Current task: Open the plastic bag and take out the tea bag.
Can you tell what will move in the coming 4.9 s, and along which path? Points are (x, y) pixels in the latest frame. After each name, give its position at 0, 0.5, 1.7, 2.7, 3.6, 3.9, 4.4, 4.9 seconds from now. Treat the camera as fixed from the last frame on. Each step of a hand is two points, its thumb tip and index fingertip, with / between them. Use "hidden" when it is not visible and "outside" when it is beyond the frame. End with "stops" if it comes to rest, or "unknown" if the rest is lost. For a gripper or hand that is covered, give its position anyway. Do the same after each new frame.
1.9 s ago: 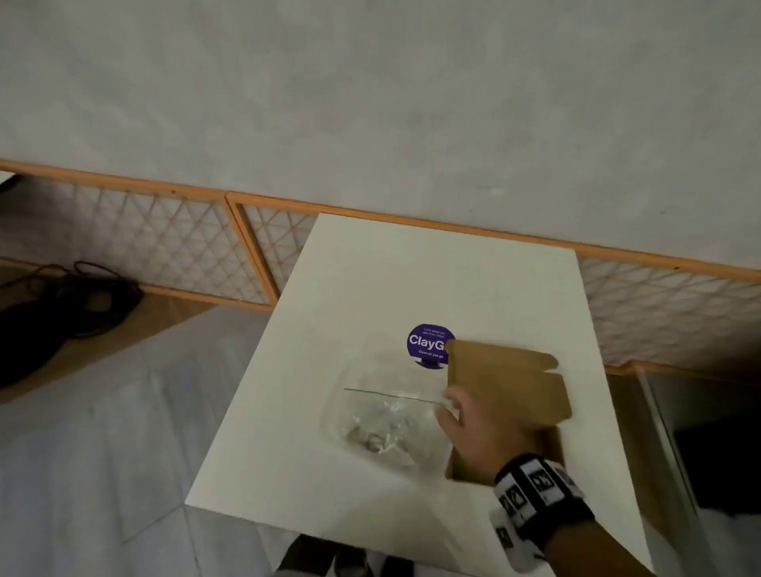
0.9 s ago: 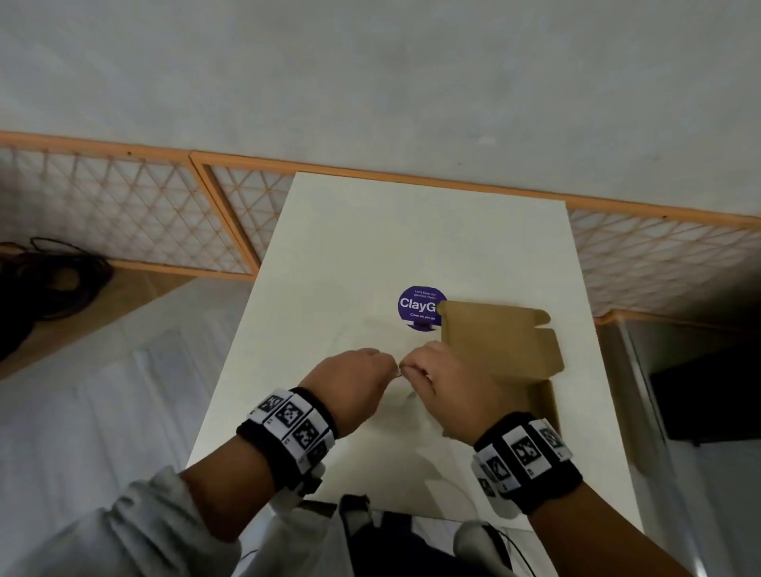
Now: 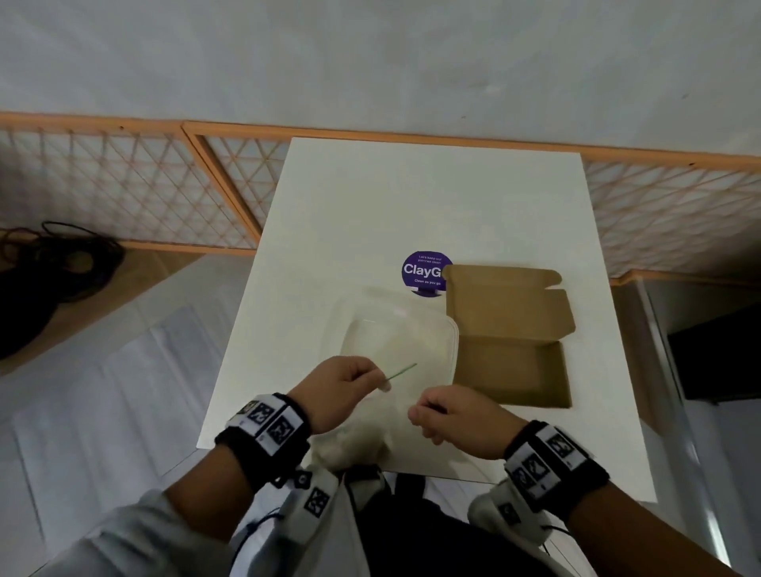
clear zip bag of tea bags: (366, 426) (399, 409) (405, 388) (394, 403) (409, 406) (413, 394) (414, 389) (430, 393)
left hand: (381, 373)/(387, 391) (420, 356)/(416, 360) (386, 353)/(382, 363) (403, 360)/(404, 370) (417, 361)/(416, 371) (406, 339)/(407, 351) (422, 328)/(419, 334) (445, 356)/(443, 334)
right hand: (409, 409)/(420, 425) (422, 342)/(413, 365) (436, 371)/(451, 377) (419, 360)/(423, 371) (434, 369)/(441, 379) (442, 357)/(449, 366) (444, 376)/(456, 371) (450, 338)/(466, 348)

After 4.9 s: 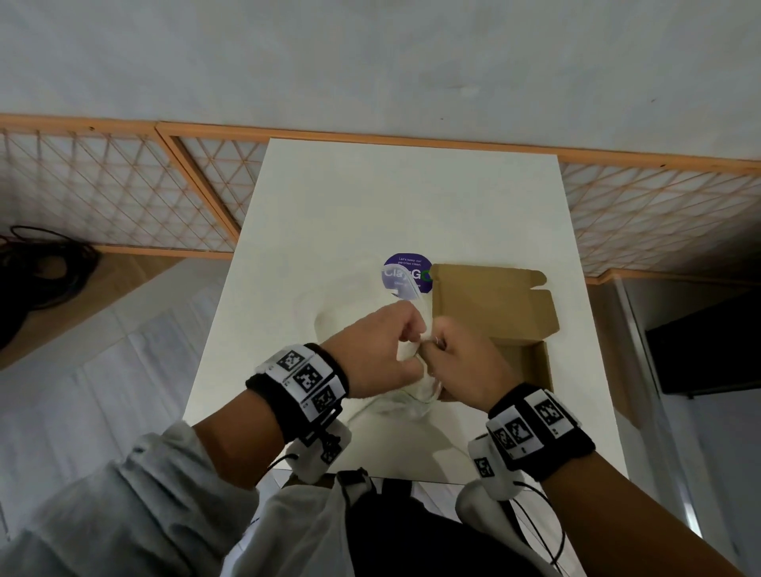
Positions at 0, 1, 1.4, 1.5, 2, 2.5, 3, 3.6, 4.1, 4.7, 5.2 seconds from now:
clear zip bag of tea bags: (404, 399) (396, 379) (390, 375) (384, 373) (380, 382) (384, 383) (383, 395) (376, 403) (375, 393) (381, 395) (370, 403)
left hand: (419, 360)/(418, 338) (365, 338)/(363, 365) (350, 347)/(354, 351) (339, 346)/(339, 357) (325, 336)/(325, 361) (337, 385)/(331, 373) (328, 378)/(339, 368) (351, 388)/(342, 377) (343, 388)/(356, 388) (345, 367)/(348, 374) (336, 374)/(350, 382)
right hand: (425, 342)/(442, 352) (424, 350)/(427, 340) (428, 351)/(423, 347) (426, 355)/(426, 357) (423, 358)/(421, 362) (429, 387)/(432, 364) (423, 376)/(421, 366) (405, 372)/(406, 383) (405, 397)/(403, 413) (414, 378)/(399, 370) (411, 393)/(413, 397)

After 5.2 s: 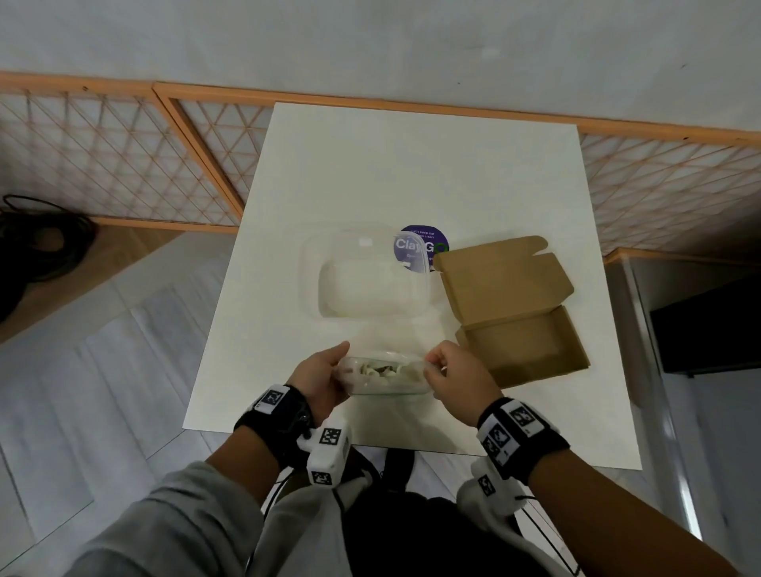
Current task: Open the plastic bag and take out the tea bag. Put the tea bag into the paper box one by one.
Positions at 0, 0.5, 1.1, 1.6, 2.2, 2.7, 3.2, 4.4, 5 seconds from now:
clear zip bag of tea bags: (385, 375) (388, 381) (396, 367) (400, 373) (388, 363) (396, 369) (393, 368) (391, 352) (422, 370)
white tea bag: hidden hidden hidden hidden hidden hidden hidden (437, 340) (393, 290)
left hand: (350, 345)/(365, 354) (355, 364)/(351, 374) (363, 362)/(368, 367) (369, 342)/(383, 357) (367, 352)/(378, 355) (374, 359)/(358, 348) (374, 377)/(371, 356) (386, 364)/(381, 331) (399, 288)/(391, 298)
right hand: (427, 365)/(429, 368) (423, 356)/(425, 368) (437, 359)/(430, 359) (425, 354)/(420, 364) (424, 382)/(423, 365) (413, 373)/(399, 357) (419, 374)/(404, 345) (443, 326)/(441, 328) (435, 265)/(437, 264)

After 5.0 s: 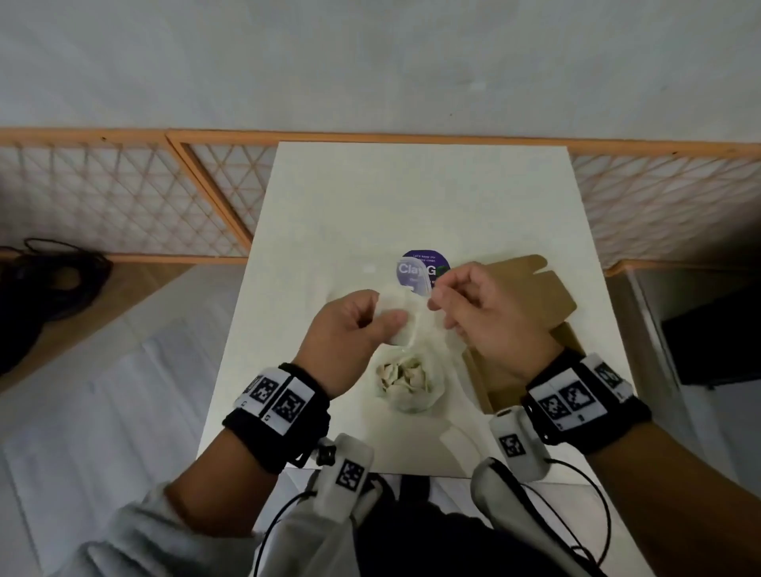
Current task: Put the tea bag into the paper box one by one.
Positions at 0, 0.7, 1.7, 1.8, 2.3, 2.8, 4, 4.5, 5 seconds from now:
white tea bag: (397, 316) (370, 318) (420, 367) (426, 359) (415, 325) (424, 332) (429, 322) (457, 330) (504, 356)
white tea bag: hidden hidden (432, 340) (442, 338) (443, 309) (442, 296) (450, 333) (462, 339) (506, 361)
left hand: (402, 315)/(395, 324) (371, 313)/(373, 317) (423, 376)/(421, 372) (431, 365)/(428, 360) (413, 327)/(416, 321) (419, 335)/(425, 314) (432, 331)/(428, 296) (467, 348)/(449, 288) (406, 390)/(399, 365)
right hand: (436, 291)/(438, 290) (414, 375)/(414, 379) (444, 318)/(435, 321) (445, 315)/(438, 318) (446, 323)/(436, 299) (458, 303)/(453, 301) (474, 302)/(447, 310) (471, 327)/(467, 319) (508, 358)/(507, 352)

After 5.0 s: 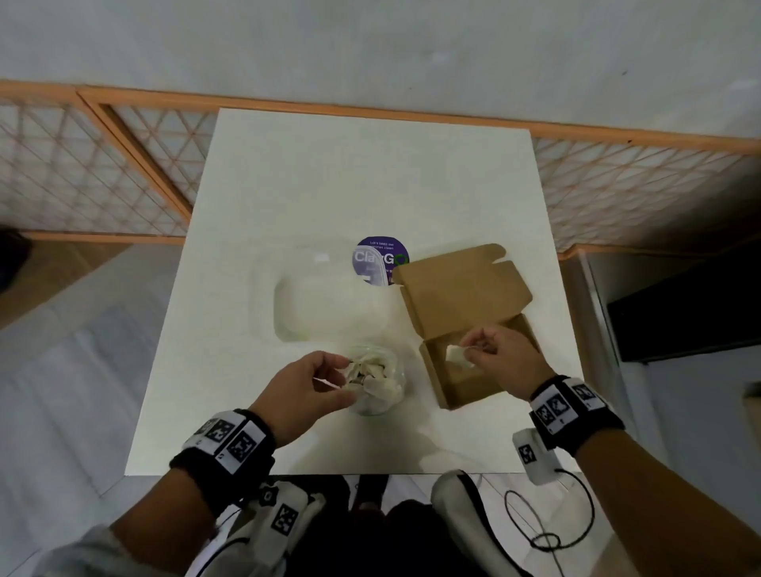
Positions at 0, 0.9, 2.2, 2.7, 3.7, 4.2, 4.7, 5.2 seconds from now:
white tea bag: (459, 355) (432, 329) stops
white tea bag: (461, 358) (436, 330) hidden hidden hidden hidden hidden hidden
white tea bag: hidden hidden (351, 377) (346, 341) (298, 352) (318, 338) (373, 363) (380, 341)
white tea bag: hidden hidden hidden (372, 343) (434, 322) (424, 341) (405, 325) (397, 334)
left hand: (356, 394)/(350, 366) (335, 394)/(332, 377) (354, 352)/(342, 360) (339, 300)/(363, 319) (308, 325)/(297, 341) (312, 314)/(319, 292) (373, 326)/(380, 328) (379, 327)/(375, 283)
right hand: (464, 354)/(462, 348) (448, 355)/(447, 346) (397, 366)/(389, 336) (373, 337)/(389, 347) (449, 304)/(446, 327) (437, 326)/(429, 333) (417, 315)/(414, 319) (385, 346)/(395, 330)

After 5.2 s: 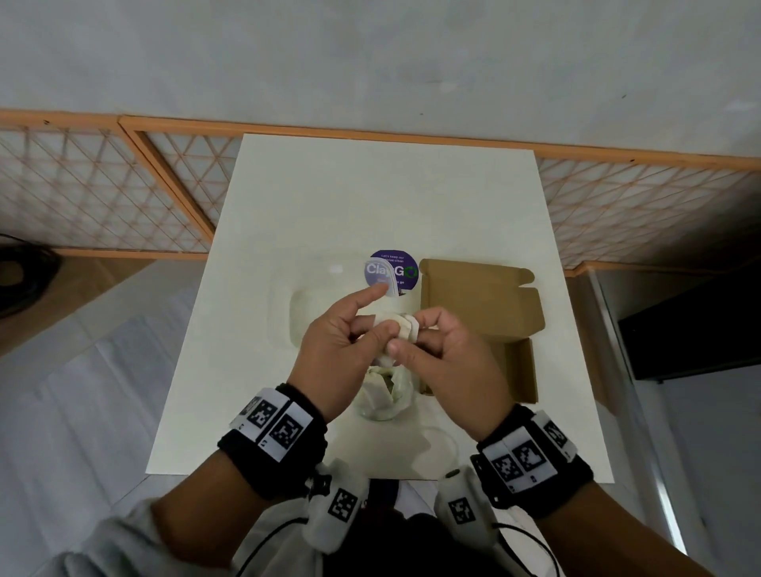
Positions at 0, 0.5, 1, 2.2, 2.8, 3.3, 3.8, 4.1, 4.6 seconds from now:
white tea bag: (391, 333) (468, 341) (433, 346) (436, 332) stops
white tea bag: (407, 328) (475, 337) (435, 338) (438, 328) stops
white tea bag: hidden hidden hidden (380, 360) (381, 351) (396, 338) (373, 347) (370, 353) (364, 362)
left hand: (390, 326)/(387, 286) (373, 376)/(375, 373) (375, 393)/(382, 384) (384, 371)/(374, 345) (368, 329)/(373, 325) (343, 330)/(341, 324) (373, 316)/(378, 315) (364, 338)/(365, 336) (356, 350)/(352, 354)
right hand: (396, 344)/(404, 330) (477, 340)/(478, 336) (436, 343)/(439, 347) (386, 377)/(385, 346) (394, 359)/(397, 364) (409, 352)/(402, 354) (395, 356)/(393, 348) (392, 374)/(389, 375) (383, 378)/(389, 383)

